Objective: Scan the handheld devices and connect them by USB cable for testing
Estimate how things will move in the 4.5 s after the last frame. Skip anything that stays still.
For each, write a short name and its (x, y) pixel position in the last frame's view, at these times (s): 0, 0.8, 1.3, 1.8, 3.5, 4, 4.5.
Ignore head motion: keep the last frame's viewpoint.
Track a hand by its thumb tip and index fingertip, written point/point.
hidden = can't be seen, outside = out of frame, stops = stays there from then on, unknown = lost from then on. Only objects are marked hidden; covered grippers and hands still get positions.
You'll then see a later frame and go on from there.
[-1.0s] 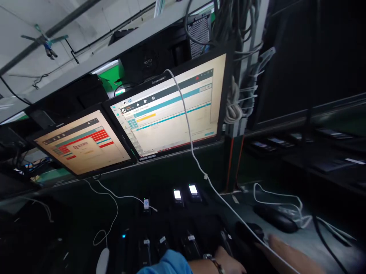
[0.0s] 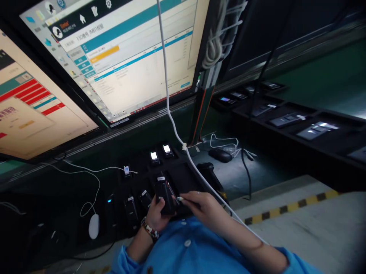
black handheld device with label: (164, 195) (163, 194) (165, 192) (166, 192) (183, 173) stops
black handheld device with label: hidden hidden hidden hidden (86, 225) (99, 229) (122, 235)
long white USB cable with tie: (185, 147) (185, 147) (190, 142) (191, 141) (192, 125) stops
left hand: (166, 199)/(165, 193) (167, 204)/(152, 186) (171, 206)/(157, 187) (174, 204)/(156, 187) (89, 229)/(83, 227) unknown
right hand: (182, 199)/(175, 198) (166, 205)/(169, 211) (169, 201)/(171, 210) (172, 201)/(173, 207) unknown

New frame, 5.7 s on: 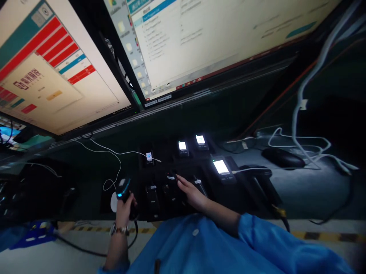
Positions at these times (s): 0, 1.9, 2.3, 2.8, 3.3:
black handheld device with label: (174, 185) (139, 193) (141, 190) (142, 196) (143, 185)
white USB cable: (122, 154) (122, 154) (120, 151) (124, 145) (128, 147)
right hand: (177, 180)/(171, 175) (152, 162)/(155, 162) (148, 163)/(150, 164) (144, 195)/(146, 196) (154, 183)/(152, 186)

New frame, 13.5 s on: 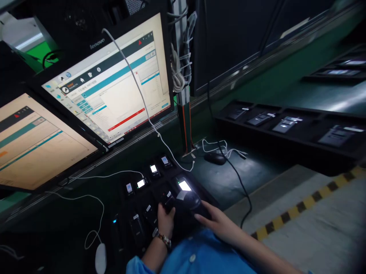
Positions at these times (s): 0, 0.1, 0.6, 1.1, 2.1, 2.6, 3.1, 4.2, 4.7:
black barcode scanner with yellow trim: (190, 203) (190, 203) (192, 193) (212, 172) (218, 179) stops
black handheld device with label: (168, 201) (167, 202) (166, 201) (159, 215) (162, 215) (163, 219) (167, 195) (165, 200) hidden
long white USB cable with tie: (158, 135) (158, 135) (158, 135) (158, 135) (134, 154) (147, 145) (148, 136) (165, 138) (165, 138)
left hand: (176, 206)/(169, 200) (174, 207)/(167, 199) (172, 206)/(164, 198) (156, 204)/(158, 206) (158, 205)/(166, 199) (162, 212)/(170, 208) (171, 197)/(168, 192) (140, 248)/(135, 241) (144, 251)/(140, 237)
right hand: (195, 215)/(188, 202) (195, 213)/(187, 201) (199, 200)/(195, 191) (213, 171)/(216, 169) (174, 201)/(177, 205) (175, 208)/(177, 217) (177, 194)/(178, 194) (158, 222)/(154, 218) (143, 188)/(144, 187)

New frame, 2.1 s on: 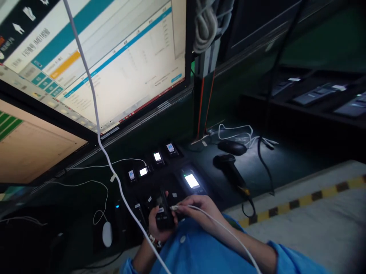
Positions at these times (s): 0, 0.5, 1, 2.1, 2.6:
black handheld device with label: (164, 213) (164, 218) (169, 189) (168, 192) hidden
long white USB cable with tie: (113, 177) (139, 153) (147, 125) (171, 126) (171, 126)
left hand: (159, 204)/(168, 194) (163, 212)/(173, 205) (174, 194)/(171, 185) (141, 236)/(136, 229) (145, 236)/(141, 223)
right hand: (178, 208)/(181, 210) (179, 217)/(181, 224) (181, 191)/(182, 190) (159, 213)/(155, 207) (144, 177)/(145, 175)

